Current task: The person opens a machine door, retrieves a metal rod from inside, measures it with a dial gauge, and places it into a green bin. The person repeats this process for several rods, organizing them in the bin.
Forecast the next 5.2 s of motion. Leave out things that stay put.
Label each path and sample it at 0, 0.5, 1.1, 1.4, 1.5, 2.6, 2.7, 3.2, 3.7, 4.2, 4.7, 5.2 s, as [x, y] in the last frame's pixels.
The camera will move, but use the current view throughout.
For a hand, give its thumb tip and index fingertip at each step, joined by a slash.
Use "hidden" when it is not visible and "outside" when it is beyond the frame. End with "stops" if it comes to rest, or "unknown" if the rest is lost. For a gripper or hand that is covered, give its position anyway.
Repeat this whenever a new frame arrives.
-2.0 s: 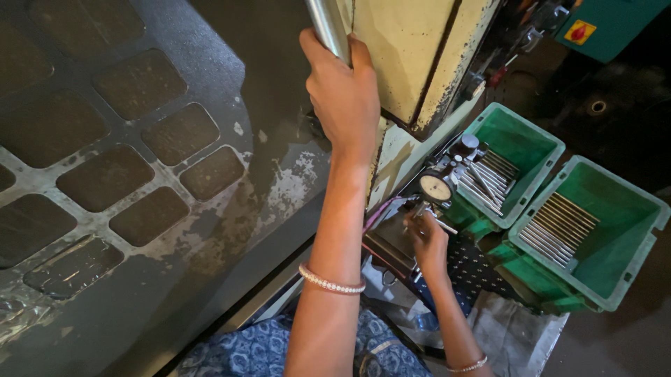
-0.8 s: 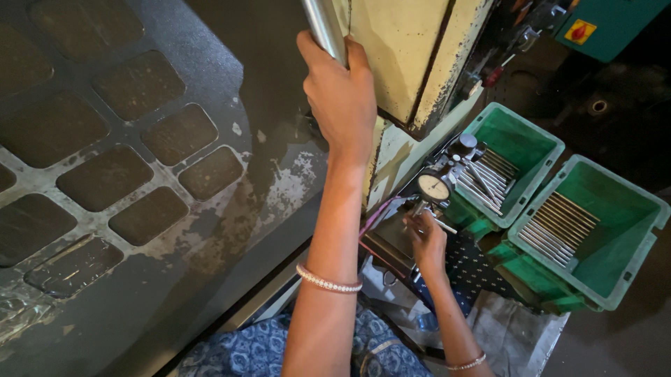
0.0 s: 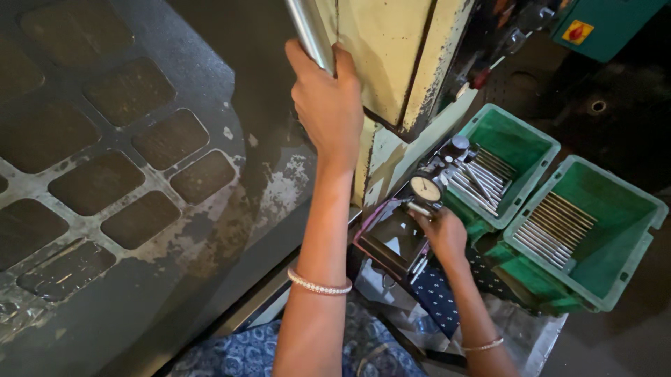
shiny steel rod: [420, 209] [418, 209] [413, 229] [427, 258] [431, 261] [429, 262] [421, 270] [399, 279] [397, 284] [405, 291] [393, 313] [441, 289]
slotted metal snap gauge: hidden hidden hidden hidden hidden [407, 280] [403, 282] [394, 287] [399, 284] [406, 290] [377, 261] [372, 258]
left hand: [337, 46]/[314, 44] [337, 43]/[314, 42] [329, 52]/[298, 44] [347, 147]/[304, 117] [360, 196]/[326, 168] [401, 268]/[409, 281] [396, 268]/[403, 282] [393, 271]/[403, 288] [396, 273]/[400, 292] [400, 278]/[410, 288] [366, 252]/[379, 261] [359, 244]/[370, 244]
right hand: [413, 215]/[432, 219] [417, 217]/[429, 207] [421, 236]/[424, 219] [423, 266]/[426, 254] [422, 272]/[422, 265] [442, 267]/[435, 270] [438, 276]/[429, 276] [413, 291]/[409, 289] [407, 298]/[406, 297] [409, 313]/[408, 291] [380, 315]/[385, 307] [427, 297]/[420, 293]

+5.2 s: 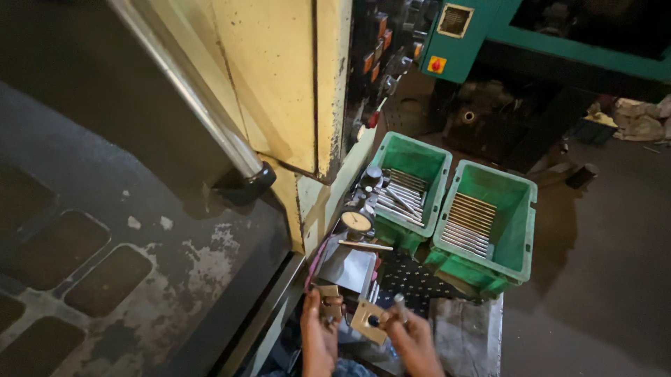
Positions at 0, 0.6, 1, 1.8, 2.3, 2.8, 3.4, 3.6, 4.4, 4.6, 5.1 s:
shiny steel rod: [401, 309] [390, 292] [370, 312] [402, 305] [355, 322] [355, 301] [366, 236] [384, 236] [384, 242] [370, 251] [352, 260]
slotted metal snap gauge: [329, 302] [373, 317] [364, 313] [364, 314] [338, 322] [343, 311] hidden hidden hidden hidden hidden
left hand: [313, 291]/[324, 288] [359, 303]/[370, 308] [352, 304]/[362, 309] [351, 301]/[359, 305] [316, 300]/[333, 300] [320, 297]/[338, 289] [323, 300]/[328, 290] [323, 299]/[325, 290] [319, 298]/[321, 290] stops
right hand: [390, 322]/[383, 320] [396, 305]/[388, 309] [384, 322]/[383, 314] [378, 317]/[391, 323] [359, 332]/[364, 325] [356, 319]/[356, 316] [360, 245]/[363, 243] [384, 245]/[390, 241] [381, 251]/[386, 255] [370, 267]/[376, 259] [346, 270]/[349, 265]

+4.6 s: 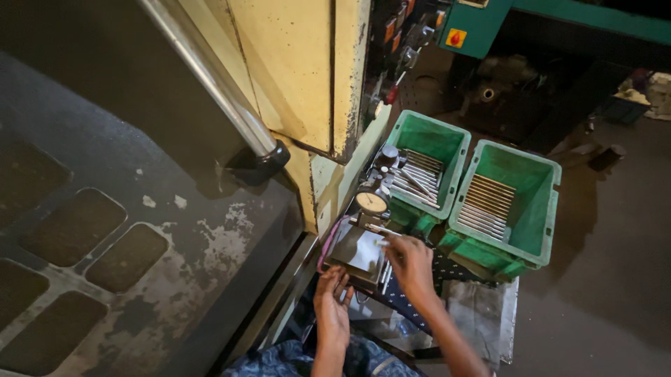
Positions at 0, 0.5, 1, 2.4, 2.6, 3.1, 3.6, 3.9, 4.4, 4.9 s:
shiny steel rod: [384, 231] [365, 240] [366, 251] [364, 233] [389, 221] [420, 156] [413, 180] hidden hidden hidden
right hand: [384, 247]/[390, 239] [360, 250]/[363, 245] [361, 265]/[363, 260] [363, 243]/[366, 238] [375, 235]/[375, 231] [424, 165]/[426, 154] [406, 177]/[403, 175] [397, 187]/[398, 183] [402, 185]/[400, 178] [404, 190]/[405, 183]

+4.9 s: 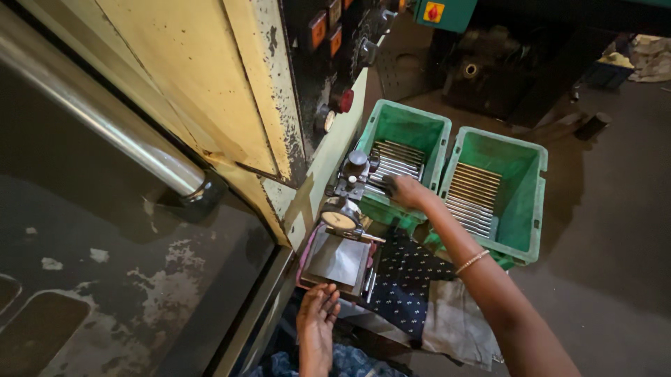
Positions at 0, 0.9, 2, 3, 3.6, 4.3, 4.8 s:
left hand: [318, 295]/[322, 287] [317, 296]/[321, 287] [333, 291]/[338, 285] stops
right hand: [382, 192]/[382, 183] [363, 180]/[371, 175] [458, 206]/[482, 200] [446, 228]/[462, 198] [444, 227]/[452, 196] [443, 225]/[455, 213] [445, 212]/[452, 206]

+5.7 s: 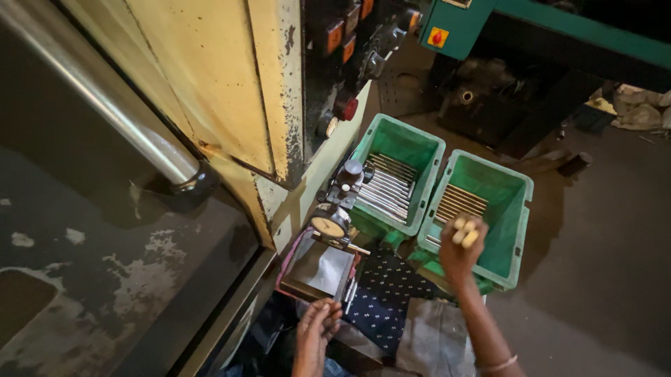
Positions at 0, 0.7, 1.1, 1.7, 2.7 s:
bunch of steel rods: [464, 232] [384, 308] [375, 315] [370, 315] [364, 295]
left hand: [326, 305]/[330, 299] [330, 308]/[338, 306] [308, 303]/[336, 297] [334, 312]/[343, 303] [336, 314]/[345, 305]
right hand: [447, 218]/[463, 220] [392, 277]/[393, 284] [384, 290]/[382, 295] [370, 296]/[367, 295] [391, 280]/[397, 281]

